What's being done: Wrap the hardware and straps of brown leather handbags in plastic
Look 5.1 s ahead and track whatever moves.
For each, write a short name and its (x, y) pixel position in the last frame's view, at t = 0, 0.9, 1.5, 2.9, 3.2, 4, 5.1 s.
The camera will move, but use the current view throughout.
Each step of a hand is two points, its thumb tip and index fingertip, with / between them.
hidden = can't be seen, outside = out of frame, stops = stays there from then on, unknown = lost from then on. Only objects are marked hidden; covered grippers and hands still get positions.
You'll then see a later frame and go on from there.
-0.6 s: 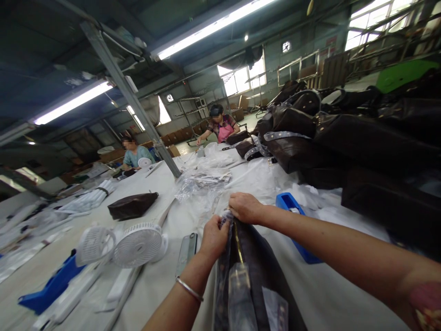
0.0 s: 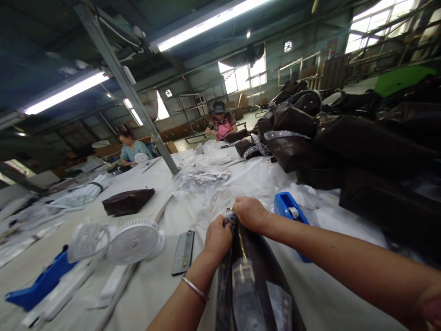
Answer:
brown leather handbag with studded strap: (254, 276) (251, 274) (252, 269) (257, 283) (265, 309) hidden outside
left hand: (229, 223)/(230, 228) (230, 224)/(230, 230) (226, 213)/(222, 224) (222, 231)/(218, 238) outside unknown
right hand: (237, 212)/(238, 215) (241, 200)/(240, 204) (228, 219)/(214, 212) (230, 207)/(229, 211) (229, 205)/(235, 207) unknown

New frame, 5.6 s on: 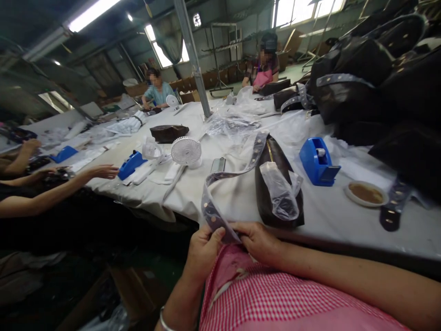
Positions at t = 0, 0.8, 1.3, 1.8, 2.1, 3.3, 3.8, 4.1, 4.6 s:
brown leather handbag with studded strap: (278, 184) (278, 181) (277, 180) (279, 180) (277, 179) (276, 180) (274, 181) (276, 181) (286, 155)
left hand: (224, 229)/(226, 232) (238, 237)/(237, 237) (237, 239)/(240, 239) (232, 231)/(234, 236) (239, 237)/(242, 234) (240, 234)/(243, 234) (232, 227)/(236, 240) (236, 222)/(237, 233) (236, 168)/(238, 181)
right hand: (240, 239)/(220, 235) (243, 229)/(236, 223) (236, 236)/(238, 240) (238, 242)/(242, 247) (237, 237)/(234, 239) (243, 245)/(237, 244) (241, 238)/(244, 245) (245, 235)/(238, 239) (251, 162)/(247, 177)

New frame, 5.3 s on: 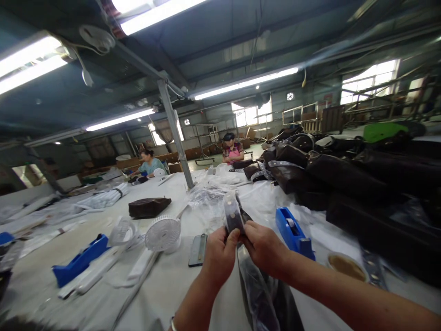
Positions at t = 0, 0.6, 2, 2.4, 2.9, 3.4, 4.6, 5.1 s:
brown leather handbag with studded strap: (263, 280) (261, 266) (257, 254) (258, 254) (258, 254) (259, 252) (268, 291) (262, 324)
left hand: (239, 230)/(241, 236) (245, 237)/(250, 234) (233, 214)/(237, 227) (241, 223)/(237, 232) (236, 209)/(236, 225) (242, 216)/(241, 226) (237, 283)/(239, 297) (247, 329)/outside
right hand: (241, 236)/(242, 242) (242, 221)/(248, 228) (240, 228)/(248, 232) (239, 215)/(249, 226) (237, 221)/(241, 227) (240, 207)/(249, 219) (246, 221)/(252, 227) (246, 301)/(260, 311)

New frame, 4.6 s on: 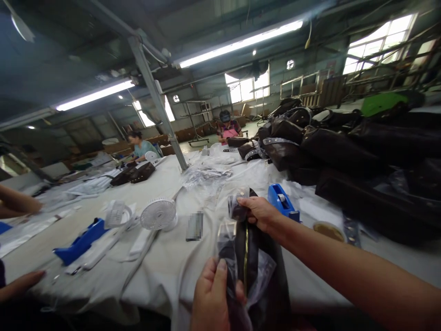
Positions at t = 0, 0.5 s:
brown leather handbag with studded strap: (256, 262) (250, 291)
left hand: (226, 259)/(229, 269) (235, 297)/(241, 312)
right hand: (236, 200)/(243, 205) (235, 273)/(248, 279)

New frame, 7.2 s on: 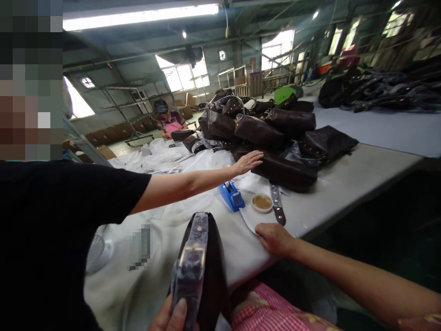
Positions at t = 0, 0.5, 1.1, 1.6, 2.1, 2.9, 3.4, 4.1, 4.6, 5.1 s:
brown leather handbag with studded strap: hidden hidden (195, 289) (199, 301) (191, 293) (176, 318) outside stops
white paper strip: (248, 222) (234, 226) (227, 218) (203, 281) (194, 284) (182, 312) (172, 322) (172, 318) (180, 318) (177, 320)
right hand: (260, 236)/(260, 237) (238, 231)/(243, 220) (235, 227)/(231, 230) (218, 277)/(219, 289) (188, 282)/(202, 295) outside/(182, 319) (171, 324)/outside (167, 315)/(159, 323) (181, 307)/(188, 315) outside

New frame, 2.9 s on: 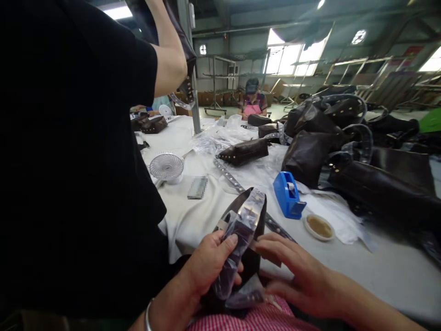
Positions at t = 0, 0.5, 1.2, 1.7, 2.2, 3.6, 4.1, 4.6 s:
brown leather handbag with studded strap: (241, 244) (238, 256) (235, 256) (236, 259) (235, 258) hidden (257, 241) (248, 239)
white paper strip: (251, 245) (243, 244) (241, 241) (245, 247) (242, 246) hidden (252, 232) (255, 229)
piece of clear tape: hidden hidden hidden hidden hidden (302, 189) (309, 205) (259, 229)
left hand: (238, 234)/(238, 245) (251, 243)/(246, 256) (255, 246)/(252, 259) (260, 253)/(257, 266) (258, 252)/(254, 261) unknown
right hand: (268, 276)/(256, 248) (243, 244)/(241, 247) (242, 237)/(234, 237) (249, 241)/(254, 250) (251, 263)/(245, 258) (304, 187)/(306, 188) (301, 206)/(303, 210) (259, 231)/(268, 248)

